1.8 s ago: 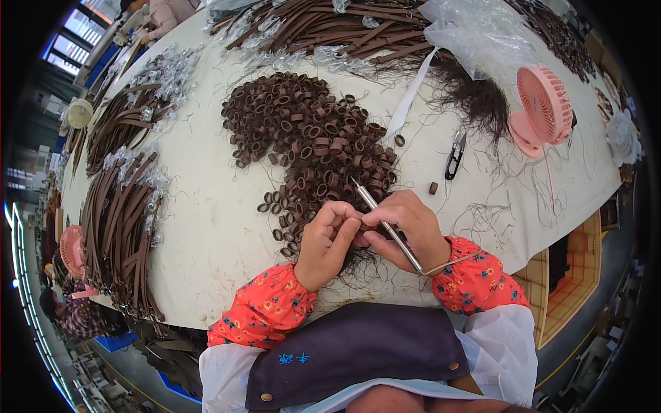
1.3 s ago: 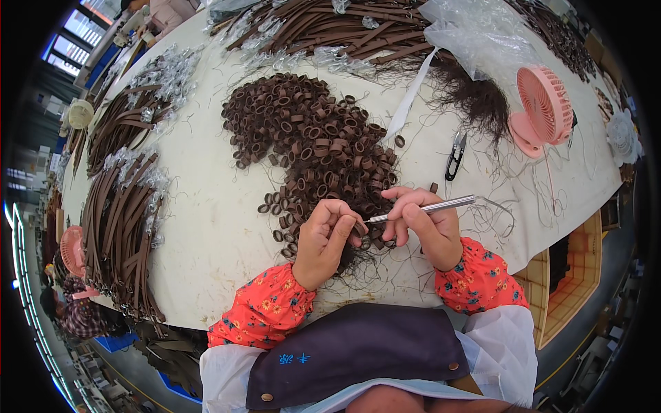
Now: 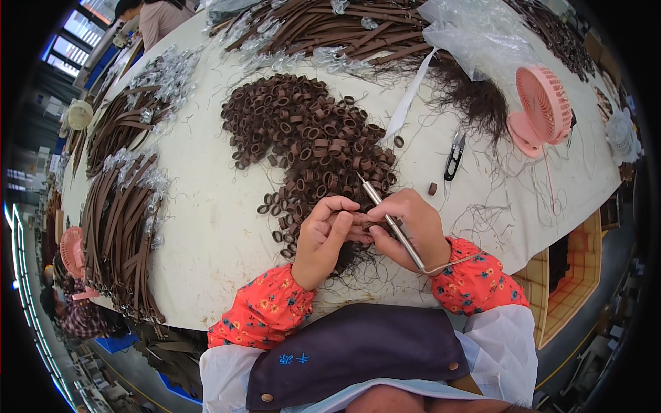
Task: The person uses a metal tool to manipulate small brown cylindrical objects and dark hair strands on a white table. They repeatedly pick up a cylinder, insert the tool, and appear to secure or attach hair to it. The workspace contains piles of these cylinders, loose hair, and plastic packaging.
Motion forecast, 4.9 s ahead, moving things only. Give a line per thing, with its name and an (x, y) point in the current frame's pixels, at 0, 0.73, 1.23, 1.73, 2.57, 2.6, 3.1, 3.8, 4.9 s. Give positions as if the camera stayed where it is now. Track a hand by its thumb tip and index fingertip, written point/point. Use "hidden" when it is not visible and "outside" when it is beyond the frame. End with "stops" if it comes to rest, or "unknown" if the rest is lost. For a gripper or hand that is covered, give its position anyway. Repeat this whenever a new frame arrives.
silver corded heat pen: (393, 225) (427, 210) (424, 213) (394, 215) (427, 205) (426, 205) (424, 205) (432, 195) (399, 210)
small brown leather loop: (367, 224) (357, 214) (358, 215) (371, 220) (356, 214) (356, 214) (357, 215) hidden hidden
left hand: (351, 215)/(355, 205) (352, 217)/(354, 218) (350, 215)/(355, 216) (358, 229)/(360, 218) (350, 219)/(351, 218) (349, 219)/(351, 218) (350, 222)/(349, 224) (347, 231)/(347, 225) (333, 216)/(331, 206)
right hand: (378, 227)/(377, 209) (414, 208)/(398, 210) (408, 212)/(395, 214) (375, 233)/(375, 207) (418, 203)/(399, 207) (419, 203)/(401, 209) (416, 204)/(398, 212) (428, 190)/(407, 194) (385, 215)/(383, 200)

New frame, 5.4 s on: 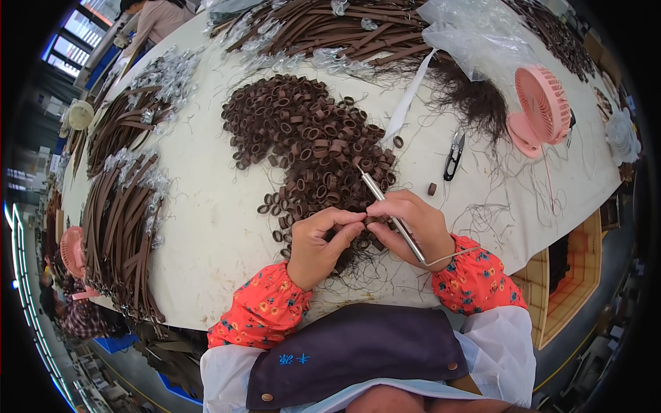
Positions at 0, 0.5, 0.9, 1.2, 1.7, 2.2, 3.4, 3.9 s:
silver corded heat pen: (393, 217) (390, 226) (389, 228) (427, 201) (419, 205) (398, 219) (425, 205) (420, 206)
right hand: (378, 227)/(374, 210) (376, 231)/(372, 219) (373, 236)/(371, 215) (416, 201)/(395, 208) (406, 205)/(387, 216) (377, 228)/(378, 206) (412, 205)/(394, 212) (406, 208)/(389, 218)

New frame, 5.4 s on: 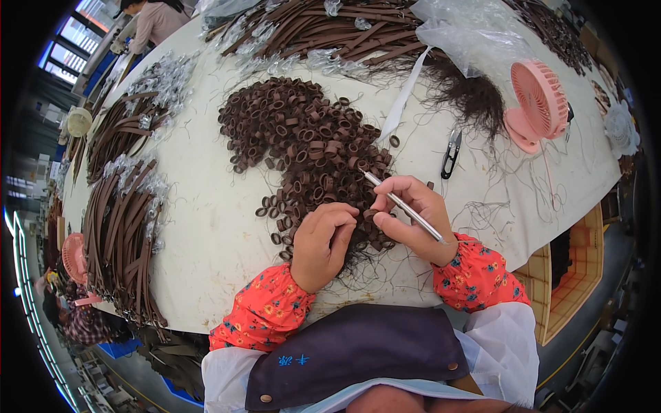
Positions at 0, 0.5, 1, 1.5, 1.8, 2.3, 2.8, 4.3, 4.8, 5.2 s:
silver corded heat pen: (404, 206) (398, 211) (396, 215) (401, 207) (427, 202) (421, 208) (424, 213) (430, 195) (411, 211) (396, 223)
small brown leather loop: hidden hidden hidden hidden hidden hidden hidden (360, 243) (363, 226) (363, 224)
left hand: (350, 224)/(351, 214) (357, 231)/(360, 218) (358, 227)/(362, 218) (352, 223)/(353, 221) (347, 218)/(348, 216) (349, 221)/(349, 218) (348, 220)/(349, 217) (349, 243)/(356, 234) (354, 228)/(364, 220) (352, 223)/(364, 213)
right hand: (379, 218)/(378, 190) (376, 225)/(374, 200) (375, 225)/(376, 199) (387, 209)/(380, 192) (416, 200)/(397, 207) (406, 209)/(391, 214) (407, 213)/(393, 218) (421, 189)/(399, 194) (390, 218)/(385, 204) (375, 228)/(374, 215)

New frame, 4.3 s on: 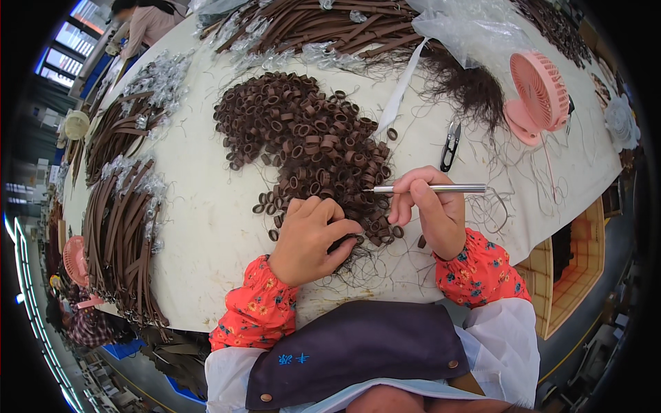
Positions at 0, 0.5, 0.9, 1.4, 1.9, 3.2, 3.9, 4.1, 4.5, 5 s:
silver corded heat pen: (429, 189) (409, 206) (394, 218) (390, 218) (384, 223) (415, 199) (416, 196) (386, 214) (395, 211) (386, 222)
small brown leather loop: (358, 239) (361, 222) (361, 219) (362, 220) (361, 222) (357, 224) (356, 223) (359, 222) (370, 214) (363, 222)
left hand: (347, 239)/(354, 229) (352, 223)/(362, 215) (350, 219)/(362, 208) (354, 226)/(355, 217) (351, 224)/(354, 217) (344, 216)/(347, 214) (344, 218)/(346, 214) (346, 219)/(349, 216) (323, 208)/(322, 190) (350, 223)/(352, 215)
right hand: (419, 183)/(397, 188) (388, 213)/(383, 199) (374, 223)/(372, 211) (372, 224)/(371, 209) (369, 226)/(365, 211) (406, 197)/(388, 211) (404, 195)/(389, 205) (370, 224)/(369, 209) (380, 215)/(377, 198) (375, 222)/(369, 212)

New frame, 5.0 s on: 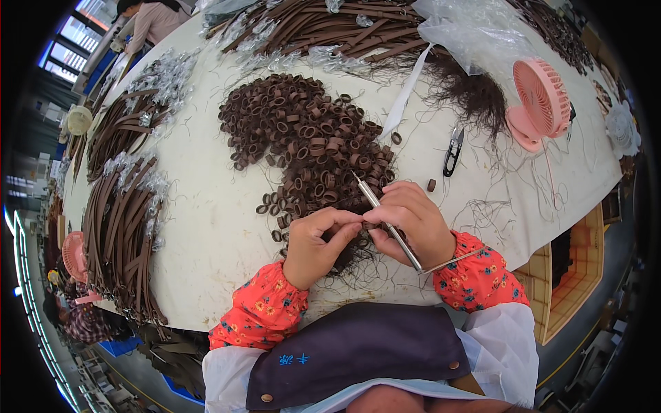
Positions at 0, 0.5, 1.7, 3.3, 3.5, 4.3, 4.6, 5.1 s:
silver corded heat pen: (389, 225) (389, 227) (417, 205) (424, 205) (422, 207) (416, 219) (429, 208) (428, 208)
small brown leather loop: (367, 224) (365, 224) (358, 226) (354, 214) (355, 215) (355, 215) hidden hidden
left hand: (353, 225)/(355, 218) (360, 225)/(361, 213) (346, 216)/(350, 216) (348, 216)/(347, 215) (350, 219)/(349, 217) (350, 217)/(350, 217) (331, 207)/(338, 198) (355, 241)/(349, 232)
right hand: (378, 225)/(373, 214) (377, 226)/(373, 215) (405, 204)/(390, 215) (413, 202)/(398, 210) (410, 206)/(396, 215) (400, 219)/(389, 223) (415, 204)/(403, 210) (413, 203)/(401, 207)

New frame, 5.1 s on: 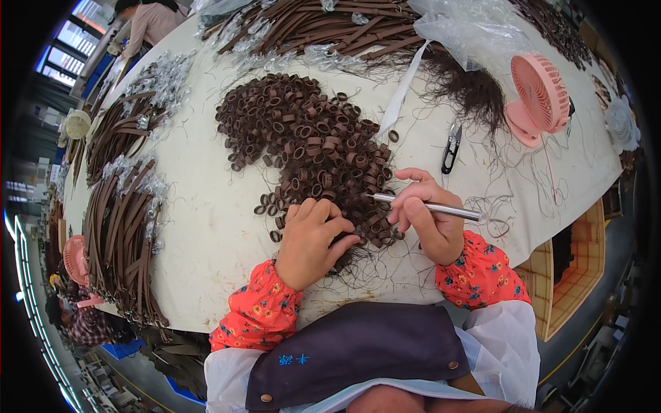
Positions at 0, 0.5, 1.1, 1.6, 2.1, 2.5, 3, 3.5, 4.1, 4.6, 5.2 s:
silver corded heat pen: (426, 206) (412, 205) (395, 215) (388, 222) (386, 226) (385, 230) (421, 201) (415, 204) (395, 222) (389, 227) (383, 229)
left hand: (354, 240)/(347, 231) (343, 239)/(345, 221) (356, 239)/(356, 229) (350, 231)/(353, 225) (353, 232)/(354, 221) (353, 228)/(356, 223) (345, 221)/(346, 217) (346, 221)/(347, 217) (354, 229)/(359, 218) (348, 221)/(350, 218) (350, 221)/(352, 219)
right hand: (411, 202)/(398, 206) (396, 207)/(386, 197) (378, 223)/(375, 206) (376, 229)/(371, 214) (375, 229)/(367, 216) (374, 233)/(366, 223) (411, 200)/(389, 212) (403, 206)/(384, 217) (375, 228)/(375, 207) (374, 229)/(369, 212) (370, 230)/(365, 215)

